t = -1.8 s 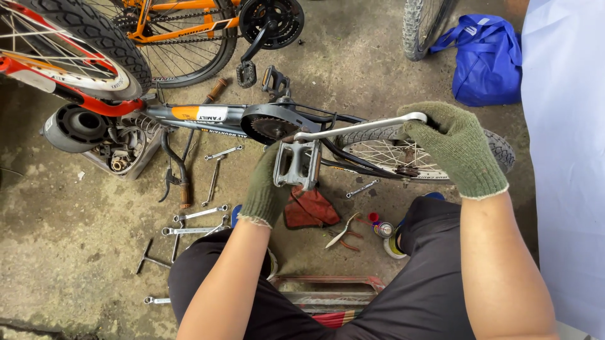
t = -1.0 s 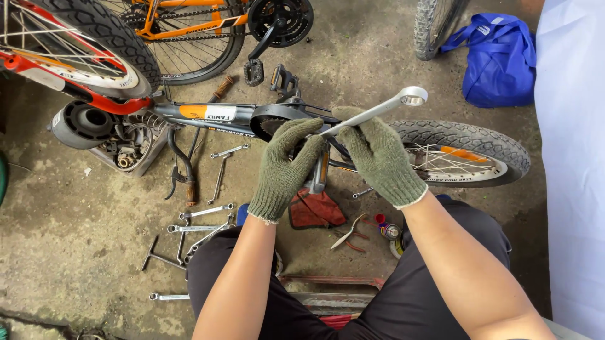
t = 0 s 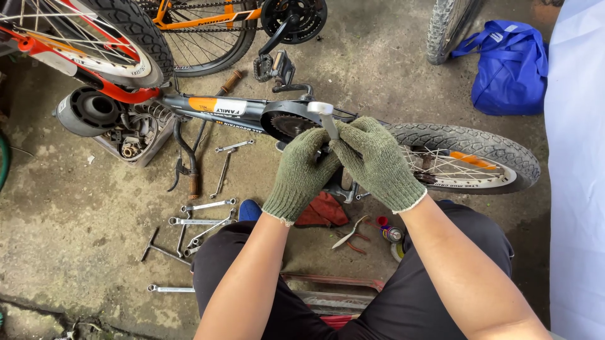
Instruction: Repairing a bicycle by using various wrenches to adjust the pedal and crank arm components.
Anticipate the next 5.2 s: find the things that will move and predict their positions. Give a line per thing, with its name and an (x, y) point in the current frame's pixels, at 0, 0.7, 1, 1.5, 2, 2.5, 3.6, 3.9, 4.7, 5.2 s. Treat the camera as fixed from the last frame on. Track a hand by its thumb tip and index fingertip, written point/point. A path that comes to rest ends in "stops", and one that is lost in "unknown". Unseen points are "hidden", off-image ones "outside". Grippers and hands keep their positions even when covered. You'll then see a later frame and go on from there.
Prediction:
long silver combination wrench: (328, 123) (298, 132) (299, 132) (293, 146) (290, 152) (293, 158) hidden hidden (381, 163) (367, 122)
grey metal bicycle pedal: (344, 186) (345, 176) (340, 176) (338, 174) (336, 174) (335, 176) (343, 183) (343, 183) (314, 168) (313, 170)
left hand: (346, 144)/(338, 138) (330, 143)/(324, 136) (330, 138)/(322, 132) (321, 146)/(317, 144) (305, 139)/(315, 150) (314, 153)/(327, 152) (273, 180)/(285, 182) (262, 183)/(274, 185) (291, 134)/(303, 145) (329, 146)/(322, 126)
right hand: (330, 148)/(333, 131) (363, 144)/(362, 143) (341, 167)/(350, 163) (346, 171)/(348, 148) (353, 172)/(351, 148) (356, 154)/(352, 144) (359, 167)/(358, 163) (362, 180)/(364, 178) (435, 146)/(377, 145) (408, 108)/(363, 106)

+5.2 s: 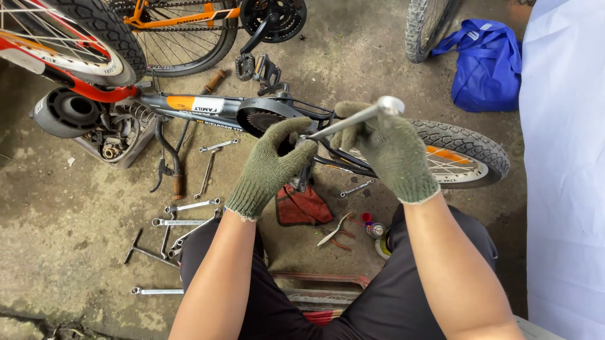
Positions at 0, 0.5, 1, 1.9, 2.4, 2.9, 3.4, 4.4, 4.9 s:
long silver combination wrench: (352, 121) (269, 121) (268, 128) (277, 142) (281, 154) hidden hidden (341, 150) (366, 143)
grey metal bicycle pedal: (301, 170) (310, 174) (311, 172) (317, 175) (320, 175) (318, 165) (317, 165) (311, 162) (311, 161)
left hand: (314, 145)/(308, 126) (313, 141)/(307, 133) (308, 145)/(308, 131) (304, 155)/(300, 152) (307, 157)/(306, 155) (311, 149)/(312, 147) (315, 157)/(316, 148) (295, 134)/(296, 125) (296, 139)/(305, 126)
right hand: (390, 107)/(347, 106) (298, 129)/(287, 110) (325, 142)/(323, 132) (321, 154)/(320, 134) (317, 149)/(319, 138) (341, 143)/(337, 125) (338, 168)/(322, 141) (351, 170)/(343, 153) (420, 99)/(351, 138)

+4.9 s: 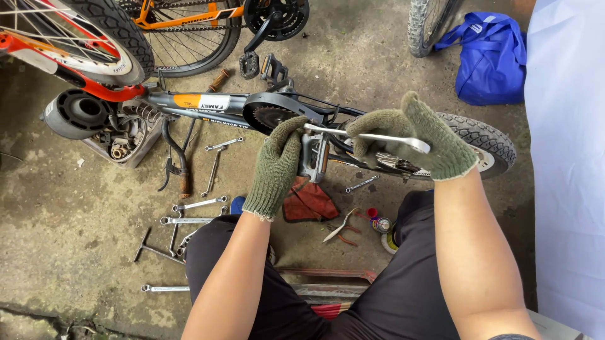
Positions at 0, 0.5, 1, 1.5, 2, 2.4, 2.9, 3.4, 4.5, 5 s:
long silver combination wrench: (367, 136) (362, 112) (359, 135) (350, 135) (274, 124) (270, 126) (275, 129) (282, 137) (284, 148) (304, 147)
grey metal bicycle pedal: (313, 157) (315, 158) (317, 161) (321, 166) (323, 174) (319, 162) (319, 164) (320, 163) (320, 158) (322, 159)
left hand: (297, 135)/(306, 121) (300, 137)/(308, 128) (302, 139)/(308, 129) (325, 140)/(314, 124) (316, 137)/(317, 120) (308, 129)/(298, 125) (314, 130)/(282, 119) (310, 131)/(283, 124) (306, 138)/(319, 144) (310, 141)/(324, 139)
right hand: (419, 92)/(352, 132) (342, 118)/(335, 114) (334, 133)/(327, 135) (313, 141)/(316, 100) (303, 135)/(304, 103) (326, 135)/(323, 125) (325, 129)/(324, 122) (322, 132)/(321, 124) (330, 146)/(329, 119) (330, 151)/(330, 121)

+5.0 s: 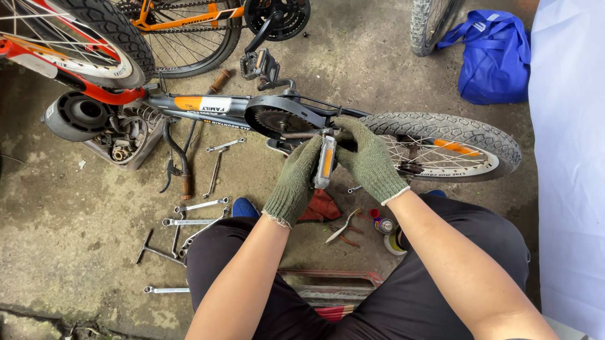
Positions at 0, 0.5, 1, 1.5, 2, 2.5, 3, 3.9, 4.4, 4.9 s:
long silver combination wrench: (307, 149) (327, 148) (348, 147) (369, 153) (368, 156) (368, 160) (375, 166) (374, 166) (377, 166) (347, 149)
grey metal bicycle pedal: (325, 161) (328, 165) (330, 173) (334, 182) (337, 181) (338, 181) (334, 183) hidden hidden hidden
left hand: (313, 142)/(327, 140) (332, 144)/(329, 140) (340, 156)/(324, 151) (345, 161)/(322, 149) (345, 165)/(336, 140) (345, 163)/(330, 135) (339, 166)/(331, 132) (344, 168)/(343, 145) (350, 171)/(346, 151) (342, 162)/(336, 157)
right hand: (334, 153)/(333, 122) (338, 159)/(339, 167) (357, 155)/(347, 146) (352, 154)/(348, 149) (359, 155)/(352, 148) (370, 161)/(359, 153) (353, 167)/(352, 157) (347, 167)/(350, 156) (337, 169)/(337, 150) (426, 130)/(422, 100)

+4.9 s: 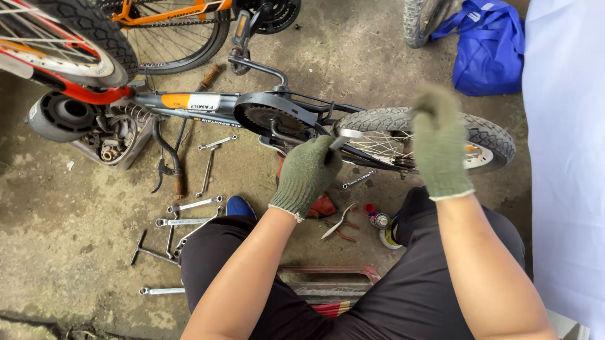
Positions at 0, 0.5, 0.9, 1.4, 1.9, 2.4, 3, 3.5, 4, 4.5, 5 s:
long silver combination wrench: (340, 142) (309, 135) (277, 139) (282, 148) (285, 150) (284, 151) hidden hidden hidden (363, 145) (366, 118)
grey metal bicycle pedal: hidden (331, 175) (327, 171) (328, 173) (327, 173) (324, 172) (320, 170) (313, 165) (313, 165) (305, 161) (305, 159)
left hand: (335, 155)/(330, 150) (329, 150)/(328, 143) (311, 146)/(309, 140) (321, 148)/(315, 147) (332, 150)/(322, 151) (318, 145)/(311, 152) (312, 159)/(314, 148) (304, 155)/(306, 147) (298, 144)/(304, 141) (281, 131)/(297, 132) (283, 129)/(308, 125)
right hand: (418, 120)/(414, 90) (310, 192)/(316, 166) (317, 170)/(319, 152) (321, 180)/(328, 152) (322, 170)/(327, 148) (322, 169)/(325, 149) (324, 164)/(326, 145) (362, 149)/(351, 141) (355, 181)/(352, 166) (410, 165)/(409, 168) (382, 117)/(393, 94)

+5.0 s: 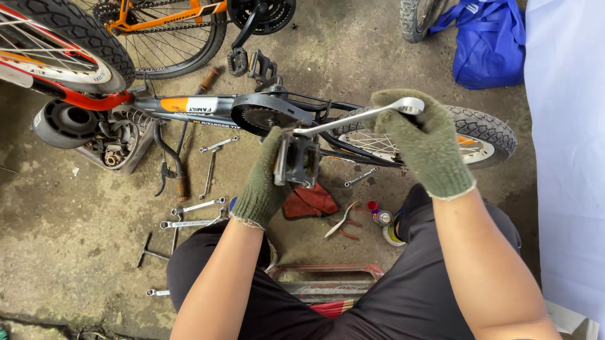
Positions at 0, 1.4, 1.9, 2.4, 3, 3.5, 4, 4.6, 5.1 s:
long silver combination wrench: (357, 118) (277, 146) (281, 151) hidden hidden hidden hidden hidden hidden
grey metal bicycle pedal: (298, 161) (318, 172) (320, 165) (320, 163) (315, 165) (315, 164) (320, 167) stops
left hand: (276, 131)/(301, 127) (301, 143)/(306, 148) (303, 149)/(311, 144) (311, 171)/(314, 143) (300, 132)/(308, 140) (296, 143)/(307, 138) (308, 151)/(315, 139) (325, 144)/(318, 136) (329, 149)/(317, 140)
right hand: (373, 117)/(383, 94) (315, 148)/(311, 144) (343, 152)/(328, 140) (324, 148)/(316, 145) (324, 142)/(320, 152) (333, 164)/(331, 160) (337, 172)/(336, 168) (326, 141)/(323, 144) (333, 136)/(329, 143)

